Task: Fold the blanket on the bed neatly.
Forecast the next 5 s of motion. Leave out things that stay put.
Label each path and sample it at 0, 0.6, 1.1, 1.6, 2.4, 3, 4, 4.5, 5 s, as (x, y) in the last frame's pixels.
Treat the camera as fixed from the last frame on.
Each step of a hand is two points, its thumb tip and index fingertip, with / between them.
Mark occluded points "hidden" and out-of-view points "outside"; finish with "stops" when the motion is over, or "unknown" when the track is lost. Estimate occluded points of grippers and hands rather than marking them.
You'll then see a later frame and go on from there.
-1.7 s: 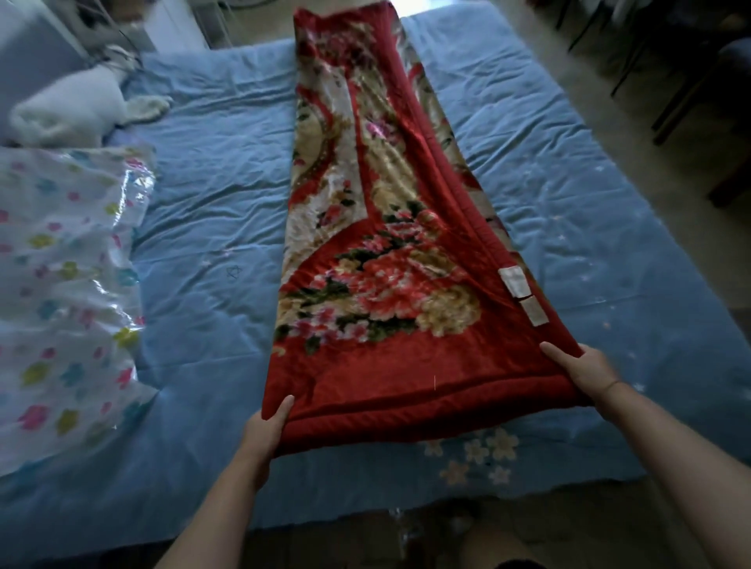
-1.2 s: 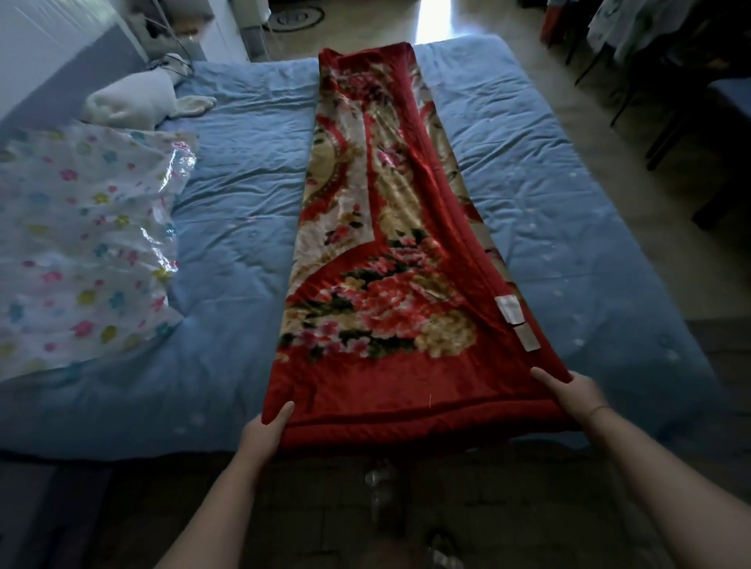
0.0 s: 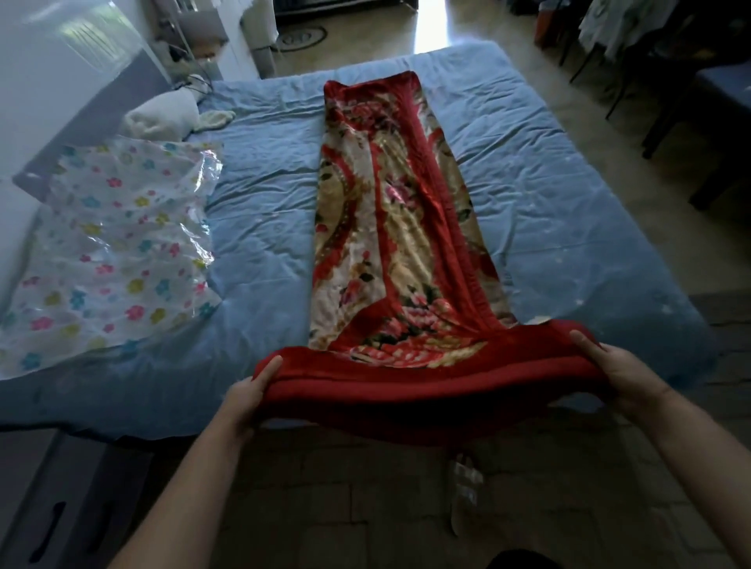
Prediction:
red floral blanket: (401, 276) (393, 188) (390, 201) (392, 216) (394, 231) (409, 212) (385, 373) (385, 258) (386, 211)
left hand: (283, 358)/(283, 372) (297, 195)/(308, 195) (326, 252)/(329, 258) (313, 278)/(308, 285) (324, 342)/(319, 343) (317, 317)/(317, 314) (223, 492)/(225, 483) (244, 284)/(247, 290) (279, 186)/(289, 198)
right hand: (564, 331)/(555, 345) (493, 166)/(495, 163) (464, 231)/(483, 243) (477, 254)/(484, 255) (478, 316)/(490, 315) (531, 281)/(539, 282) (592, 510)/(591, 463) (547, 261)/(534, 263) (476, 167)/(490, 169)

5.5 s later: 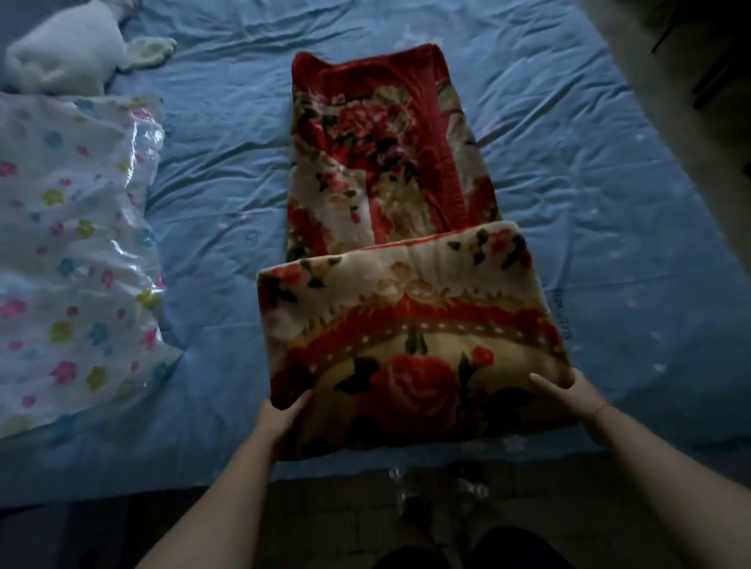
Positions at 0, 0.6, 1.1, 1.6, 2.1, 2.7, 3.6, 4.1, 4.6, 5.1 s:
red floral blanket: (399, 276) (403, 276) (414, 323) (410, 320) (418, 273) (407, 285) (403, 273) (409, 257) (402, 317) (417, 366)
left hand: (314, 390)/(291, 392) (287, 435)/(279, 442) outside (234, 554)/(235, 544) (217, 210)/(233, 222) (401, 282)/(371, 263) (297, 312)/(274, 331) (300, 348)/(298, 357) (262, 460)/(264, 470) outside
right hand: (525, 377)/(544, 370) (547, 413)/(559, 427) outside outside/(684, 530) (656, 165)/(621, 166) (418, 264)/(436, 228) (526, 288)/(536, 301) (525, 318)/(528, 318) (548, 472)/(549, 448) outside

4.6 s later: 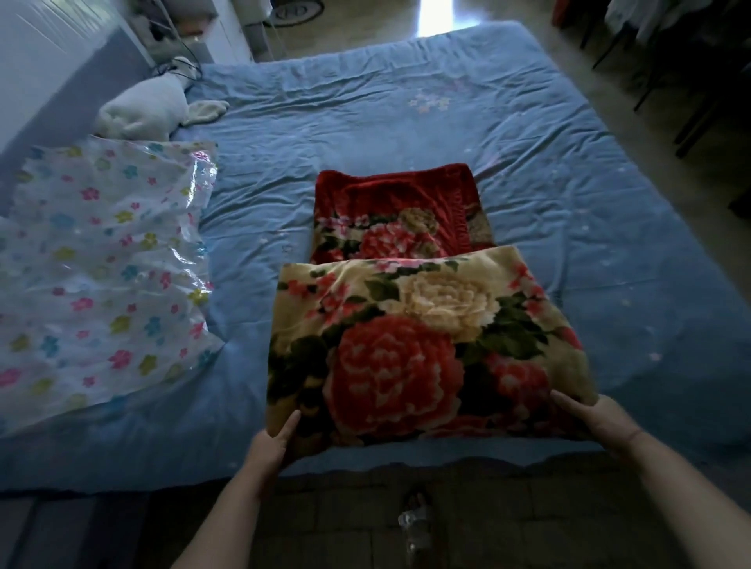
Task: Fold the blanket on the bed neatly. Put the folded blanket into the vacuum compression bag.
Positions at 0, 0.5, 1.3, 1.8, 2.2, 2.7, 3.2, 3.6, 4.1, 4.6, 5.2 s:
red floral blanket: (417, 328) (438, 385) (421, 254) (417, 266) (419, 279) (407, 256) stops
flower-print plastic vacuum bag: (106, 276) (106, 276) (106, 276) (106, 276) (106, 276) (106, 276) (106, 276) (106, 276) (128, 273) (164, 262) (176, 267)
left hand: (302, 412)/(300, 427) (315, 534)/(313, 548) (300, 130)/(270, 133) (368, 207)/(351, 190) (367, 224)/(353, 211) (344, 260)/(328, 246) (161, 366)/(140, 356) (100, 408)/(84, 392) (120, 401)/(102, 378) (157, 358)/(137, 327) (174, 358)/(155, 330)
right hand: (547, 395)/(551, 399) (633, 519)/(632, 501) (516, 115)/(539, 115) (409, 204)/(424, 190) (411, 232)/(422, 218) (405, 247)/(420, 229) (237, 313)/(263, 300) (162, 348)/(205, 362) (185, 325)/(184, 330) (254, 243)/(248, 249) (223, 303)/(215, 308)

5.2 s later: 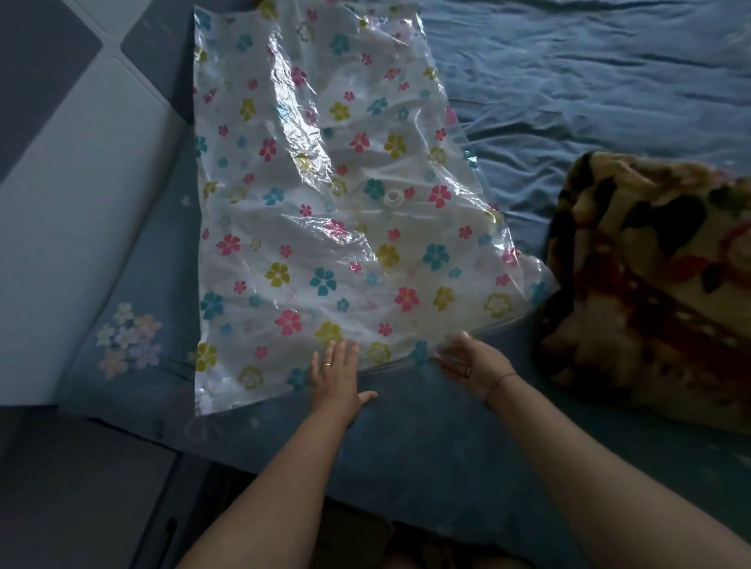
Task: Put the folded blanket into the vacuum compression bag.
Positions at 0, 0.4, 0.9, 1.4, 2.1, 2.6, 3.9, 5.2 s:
red floral blanket: (657, 287) (657, 287) (657, 287) (657, 287) (657, 287) (657, 287) (654, 323) (665, 331)
flower-print plastic vacuum bag: (340, 211) (335, 210) (358, 199) (360, 193) (352, 189) (348, 192) (331, 191) (337, 190)
left hand: (374, 383)/(351, 333) (363, 282)/(359, 283) (384, 97)/(358, 119) outside (445, 183)/(424, 182) (518, 140)/(505, 178) (510, 99)/(505, 92) (552, 122)/(544, 128)
right hand: (457, 333)/(448, 338) (468, 272)/(459, 280) (442, 295)/(447, 301) (475, 309)/(468, 312) (555, 277)/(574, 267) (677, 224)/(710, 178) (622, 221)/(614, 239) (710, 173)/(670, 173)

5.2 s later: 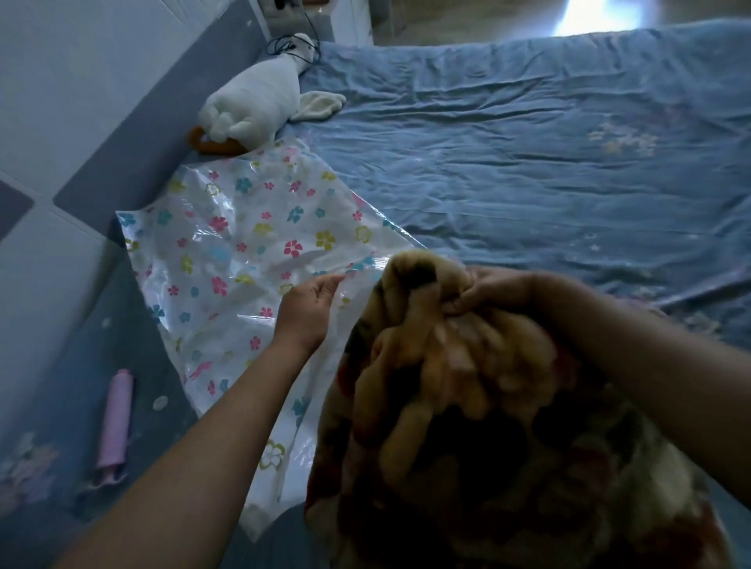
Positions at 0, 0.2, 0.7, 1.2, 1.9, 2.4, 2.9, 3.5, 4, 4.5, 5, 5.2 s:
red floral blanket: (505, 440) (487, 425) (480, 420) (499, 394) (489, 395) (489, 395) (468, 386) (467, 382) (483, 376) (455, 374) (430, 391) (408, 386)
flower-print plastic vacuum bag: (258, 293) (256, 288) (249, 281) (257, 286) (249, 304) (250, 315) (238, 332) (230, 344) (225, 346) (230, 339) (251, 325) (254, 319)
left hand: (335, 274)/(344, 272) (328, 267)/(337, 267) (327, 273)/(335, 271) (325, 302)/(333, 301) (274, 400)/(260, 391) (286, 502)/(245, 482) (274, 501)/(268, 506) (304, 534)/(301, 546) (330, 486)/(306, 467) (316, 458)/(314, 458) (336, 464)/(336, 469) (325, 459)/(325, 458)
right hand: (444, 321)/(432, 313) (393, 321)/(397, 321) (408, 291)/(415, 281) (369, 378)/(369, 339) (460, 487)/(491, 436) (416, 500)/(395, 508) (367, 498)/(350, 477) (353, 461)/(328, 479) (556, 477)/(526, 466) (601, 503)/(597, 476) (505, 535)/(487, 503) (453, 520)/(429, 492)

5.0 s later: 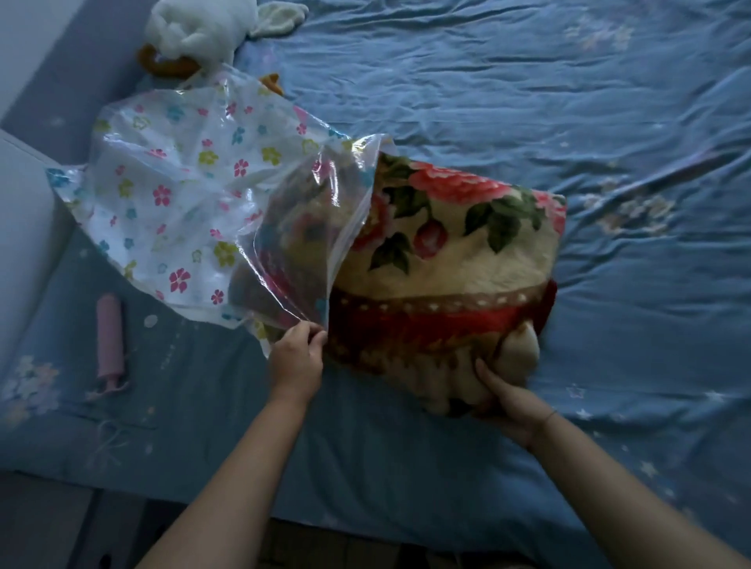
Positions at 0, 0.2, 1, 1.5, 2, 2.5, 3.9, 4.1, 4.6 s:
red floral blanket: (405, 276) (383, 269) (388, 272) (371, 270) (362, 285) (375, 284) (388, 250) (382, 258) (379, 256)
flower-print plastic vacuum bag: (223, 205) (225, 199) (220, 216) (220, 229) (215, 240) (212, 218) (256, 157) (284, 157) (267, 172)
left hand: (320, 334)/(319, 339) (308, 328)/(309, 329) (281, 347)/(280, 347) (298, 365)/(301, 365) (301, 422)/(293, 416) (359, 262)/(327, 227) (380, 154)/(380, 166) (412, 176)/(412, 194) (388, 175)/(390, 196)
right hand: (467, 361)/(457, 357) (421, 350)/(405, 352) (429, 347)/(408, 351) (410, 335)/(381, 328) (369, 385)/(362, 391) (485, 260)/(510, 263) (395, 237)/(401, 201) (370, 281)/(374, 234) (409, 175)/(379, 177)

